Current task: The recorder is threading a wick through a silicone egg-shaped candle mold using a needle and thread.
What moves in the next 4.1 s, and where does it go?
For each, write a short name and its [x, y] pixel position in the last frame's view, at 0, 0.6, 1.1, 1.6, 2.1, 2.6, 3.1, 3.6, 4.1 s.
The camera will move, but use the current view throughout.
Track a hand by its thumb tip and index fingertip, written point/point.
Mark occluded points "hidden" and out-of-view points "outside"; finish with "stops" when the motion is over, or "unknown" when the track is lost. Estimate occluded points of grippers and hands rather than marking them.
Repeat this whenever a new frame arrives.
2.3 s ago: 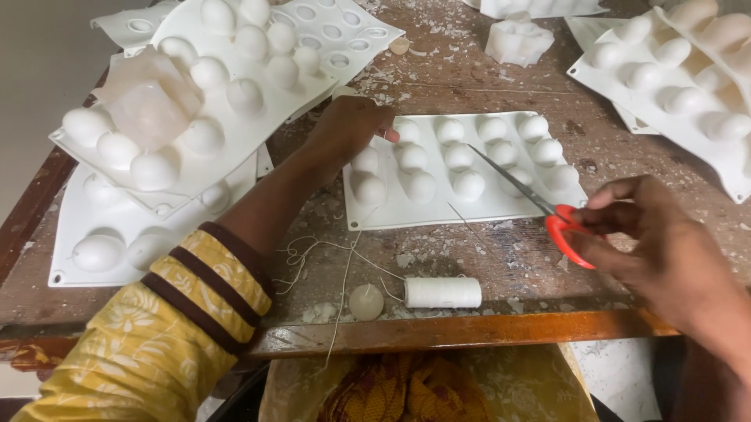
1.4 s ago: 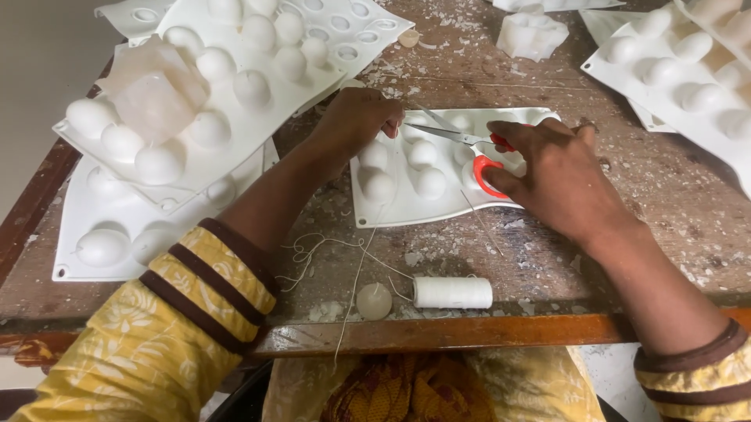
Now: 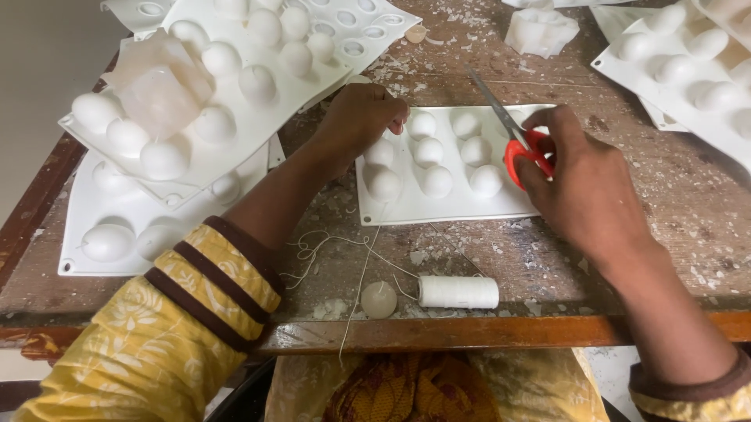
red-handled scissors: [516, 135] [561, 201] [552, 212] [559, 250] stops
thin metal needle: hidden hidden hidden hidden hidden [541, 123] [474, 123] [464, 124] [471, 122]
left hand: [402, 109]/[397, 125] [423, 112]/[398, 119] [440, 133]/[428, 137] [445, 135]/[432, 141] [443, 134]/[433, 138] [445, 131]/[434, 135] [445, 142]/[432, 140] [444, 144]/[432, 144] [429, 141]/[413, 145]
right hand: [521, 158]/[536, 128] [572, 225]/[580, 211] [536, 243]/[537, 238] [472, 262]/[490, 258] [489, 240]/[501, 236] [533, 163]/[521, 143] [462, 143]/[462, 125] [454, 153]/[458, 147] [466, 153]/[465, 142]

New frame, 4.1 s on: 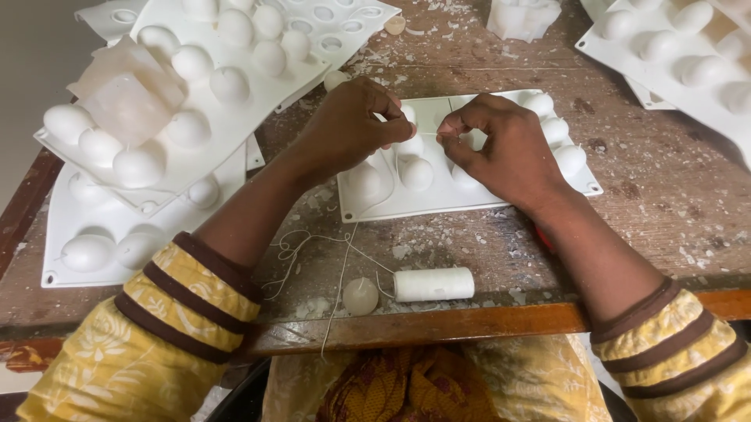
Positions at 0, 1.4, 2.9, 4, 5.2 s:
thin metal needle: [451, 110] [458, 91] [444, 125] stops
left hand: [410, 132]/[395, 136] [425, 132]/[428, 128] [427, 117]/[431, 119] [427, 120]/[431, 121] [426, 125]/[429, 122]
right hand: [449, 143]/[447, 131] [476, 117]/[461, 86] [450, 142]/[448, 135] stops

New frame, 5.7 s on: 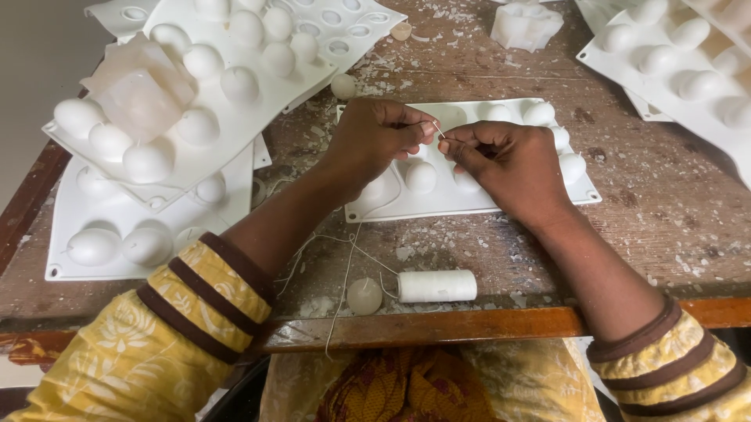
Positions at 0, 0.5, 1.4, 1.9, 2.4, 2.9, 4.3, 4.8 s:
thin metal needle: [442, 134] [442, 137] [452, 143] [471, 124] [461, 149] [468, 157] [475, 163] [474, 165]
left hand: [431, 131]/[432, 128] [432, 132]/[433, 128] [432, 126]/[429, 124] [423, 142]/[425, 142] [431, 132]/[431, 135] [439, 137]/[438, 138] [427, 146]/[432, 139] [433, 132]/[433, 128]
right hand: [451, 151]/[450, 142] [449, 151]/[447, 143] [449, 152]/[451, 144] [461, 133]/[469, 109] [455, 133]/[448, 127] [463, 126]/[460, 124] [462, 129]/[459, 123] [453, 131]/[450, 124]

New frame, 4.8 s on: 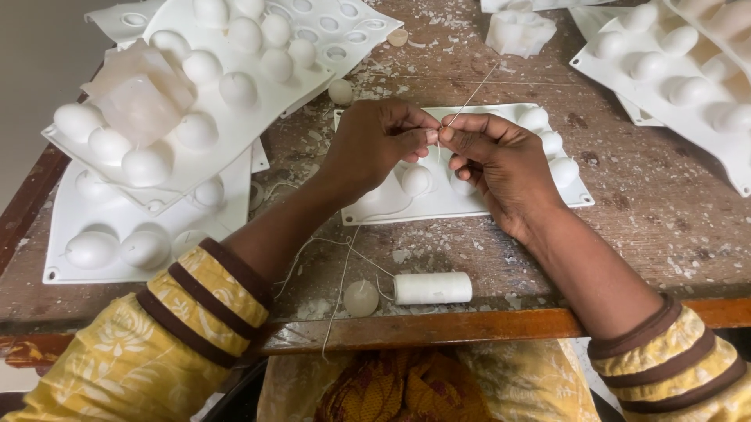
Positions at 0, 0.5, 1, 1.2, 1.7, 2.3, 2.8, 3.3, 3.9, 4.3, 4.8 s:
white silicone egg mold: [449, 168] [449, 168] [449, 168] [449, 168] [449, 168] [459, 166] [462, 162] [459, 148] [454, 143] [448, 139] [440, 137]
thin metal needle: [472, 168] [473, 169] [474, 167] [477, 166] [467, 157] [442, 133] [442, 130] [446, 117] [441, 115] [418, 153] [410, 168]
left hand: [431, 135]/[431, 130] [427, 133]/[433, 116] [429, 136]/[428, 131] [429, 136]/[423, 130] [374, 110]/[389, 97] [380, 139]/[344, 137] [414, 168]/[403, 152] [421, 162]/[409, 142] [419, 149]/[411, 134] [398, 146]/[394, 128] [376, 119]/[375, 95]
right hand: [451, 133]/[448, 126] [453, 132]/[447, 127] [456, 130]/[450, 125] [459, 129]/[454, 122] [458, 137]/[453, 129] [442, 158]/[437, 152] [441, 157]/[437, 152] [439, 163]/[437, 155] [433, 159]/[426, 154] [425, 186]/[419, 184] [418, 202]/[417, 204]

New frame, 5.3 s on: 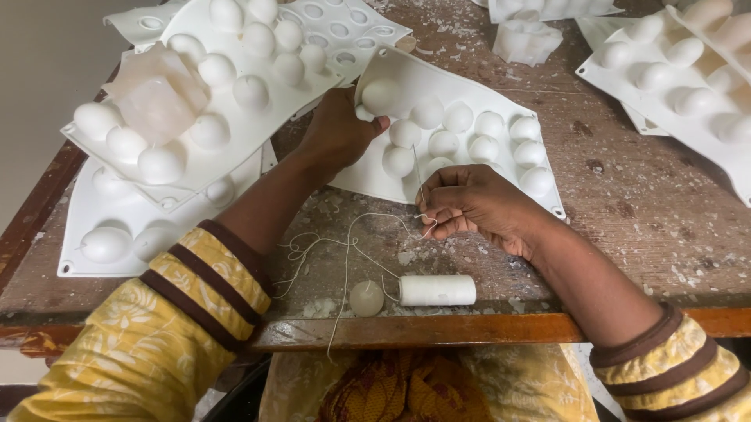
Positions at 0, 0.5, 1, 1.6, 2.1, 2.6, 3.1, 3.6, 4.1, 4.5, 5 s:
white silicone egg mold: [449, 141] [449, 143] [447, 143] [457, 137] [462, 147] [465, 165] [462, 173] [461, 153] [458, 158] [458, 143] [455, 142]
thin metal needle: [418, 172] [423, 183] [419, 176] [431, 167] [426, 165] hidden hidden hidden [557, 125] hidden hidden
white wick thread: [350, 237] [350, 238] [349, 238] [348, 238] [349, 239] [347, 239] [344, 240] [348, 240] [387, 250] [399, 252] [399, 252]
left hand: [386, 121]/[378, 113] [386, 135]/[374, 124] [400, 146]/[382, 129] [431, 159]/[400, 136] [431, 158]/[414, 133] [424, 165]/[420, 146] [425, 170]/[423, 146] [425, 180]/[429, 142] [419, 147]/[412, 107] [402, 57]/[411, 81] [424, 137]/[430, 99]
right hand: [426, 200]/[425, 204] [430, 202]/[430, 207] [430, 193]/[426, 200] [437, 156]/[460, 146] [520, 90]/[500, 92] [497, 142]/[495, 156] [465, 162]/[464, 154] [501, 116]/[489, 123] [590, 85]/[587, 74] [465, 147]/[458, 140] [455, 155]/[451, 141]

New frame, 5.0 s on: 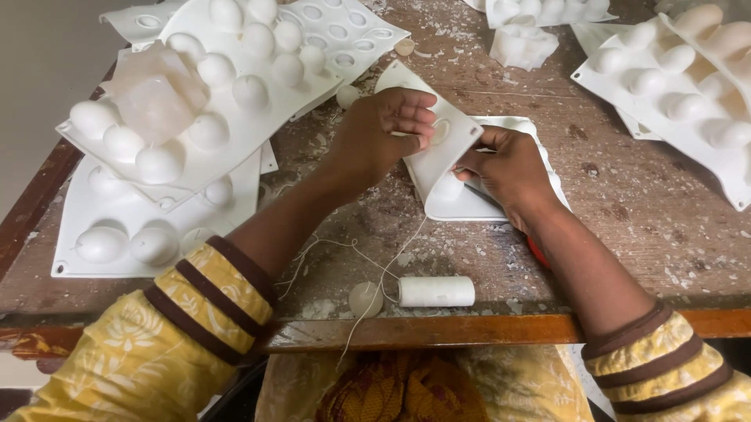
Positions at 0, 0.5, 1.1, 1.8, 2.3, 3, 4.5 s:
white silicone egg mold: [455, 147] [442, 149] [473, 128] [463, 129] [466, 112] [459, 114] [456, 133]
white wick thread: [397, 257] [397, 257] [421, 251] [424, 252] stops
left hand: [426, 142]/[431, 104] [415, 131]/[384, 85] [389, 102]/[387, 85] [419, 144]/[421, 137] [432, 133]/[421, 124] [448, 153]/[457, 143] [388, 105]/[394, 95]
right hand: [455, 160]/[450, 146] [417, 186]/[425, 166] [485, 132]/[481, 132] [480, 138]/[474, 137] [512, 137]/[496, 137] [505, 142]/[491, 144] [501, 144]/[504, 143]

